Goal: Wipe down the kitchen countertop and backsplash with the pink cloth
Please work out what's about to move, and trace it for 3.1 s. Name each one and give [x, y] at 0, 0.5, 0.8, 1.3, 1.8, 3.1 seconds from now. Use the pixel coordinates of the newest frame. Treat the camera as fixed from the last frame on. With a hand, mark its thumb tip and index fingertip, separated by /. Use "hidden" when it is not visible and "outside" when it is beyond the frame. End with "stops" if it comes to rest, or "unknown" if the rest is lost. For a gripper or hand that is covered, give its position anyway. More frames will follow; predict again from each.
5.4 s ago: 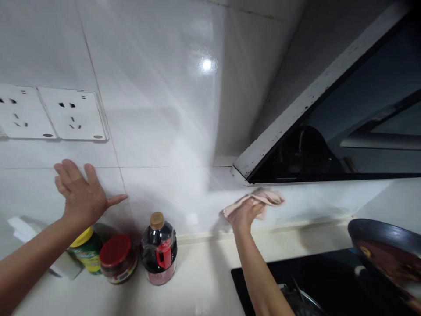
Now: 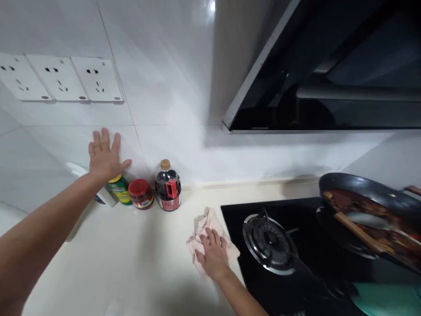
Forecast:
pink cloth: [210, 241] outside outside outside outside [317, 308]
left hand: [136, 161]/[116, 135] [154, 297]/[158, 271] [158, 297]/[159, 270] [207, 315]/[200, 294] [206, 314]/[198, 294] outside/[197, 297]

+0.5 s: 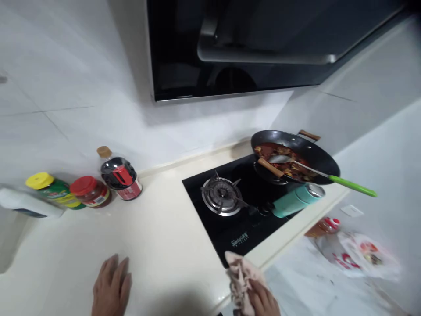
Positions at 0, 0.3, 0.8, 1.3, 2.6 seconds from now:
pink cloth: [247, 259] [312, 301] [321, 306] [317, 298] [252, 228]
left hand: [126, 279]/[123, 256] [130, 277]/[128, 256] [176, 268]/[170, 257] [175, 268]/[168, 258] [172, 272]/[168, 260]

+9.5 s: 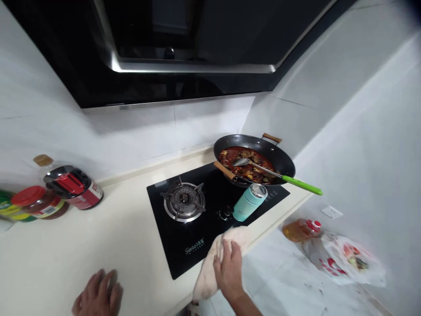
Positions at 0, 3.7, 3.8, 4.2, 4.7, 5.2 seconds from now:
pink cloth: [220, 258] [155, 190] [153, 192] [138, 198] [176, 172] [119, 193]
right hand: [220, 255]/[225, 239] [148, 192]/[156, 185] [148, 192]/[156, 185] [138, 197]/[141, 189] [163, 172]/[170, 170] [110, 203]/[112, 194]

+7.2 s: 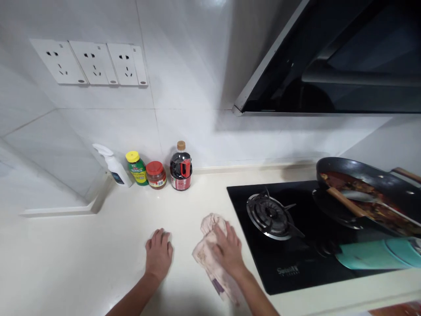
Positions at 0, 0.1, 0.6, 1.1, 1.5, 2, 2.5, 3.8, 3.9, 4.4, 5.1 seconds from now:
pink cloth: [214, 255] [208, 249] [217, 198] [245, 294] outside [308, 264] [236, 291] [233, 302] [219, 301] [237, 283] [170, 219]
left hand: [166, 244]/[169, 235] [166, 244]/[169, 235] [167, 243]/[168, 235] [169, 240]/[169, 233] [170, 239]/[169, 232] [170, 239]/[169, 232] [171, 238]/[170, 231] [170, 242]/[170, 233] [169, 244]/[170, 234] [97, 306]/[101, 283] [93, 312]/[95, 289]
right hand: [215, 243]/[217, 228] [204, 244]/[204, 230] [214, 194]/[215, 188] [248, 289]/[245, 279] outside [291, 253]/[297, 247] [231, 295]/[229, 281] [226, 308]/[225, 291] [217, 304]/[211, 287] [228, 284]/[234, 266] [165, 222]/[166, 211]

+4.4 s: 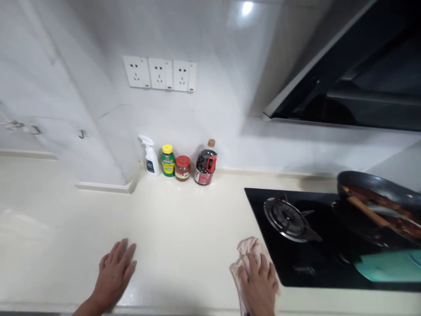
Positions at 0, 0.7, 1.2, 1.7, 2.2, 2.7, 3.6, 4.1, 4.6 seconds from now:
pink cloth: [253, 268] [191, 207] [152, 198] [151, 231] [237, 250] [158, 286] [188, 273] [126, 301] outside
left hand: [132, 263]/[135, 247] [130, 267]/[132, 249] [129, 269]/[127, 249] [130, 268]/[126, 248] [130, 264]/[128, 249] [128, 263]/[127, 249] [128, 265]/[130, 249] [122, 297]/[132, 269] [131, 301]/[133, 311]
right hand: [244, 266]/[250, 254] [186, 208]/[187, 199] [145, 200]/[145, 193] [150, 239]/[145, 229] [230, 252]/[232, 241] [154, 295]/[147, 280] [173, 288]/[180, 273] [140, 290]/[140, 278] outside/[145, 312]

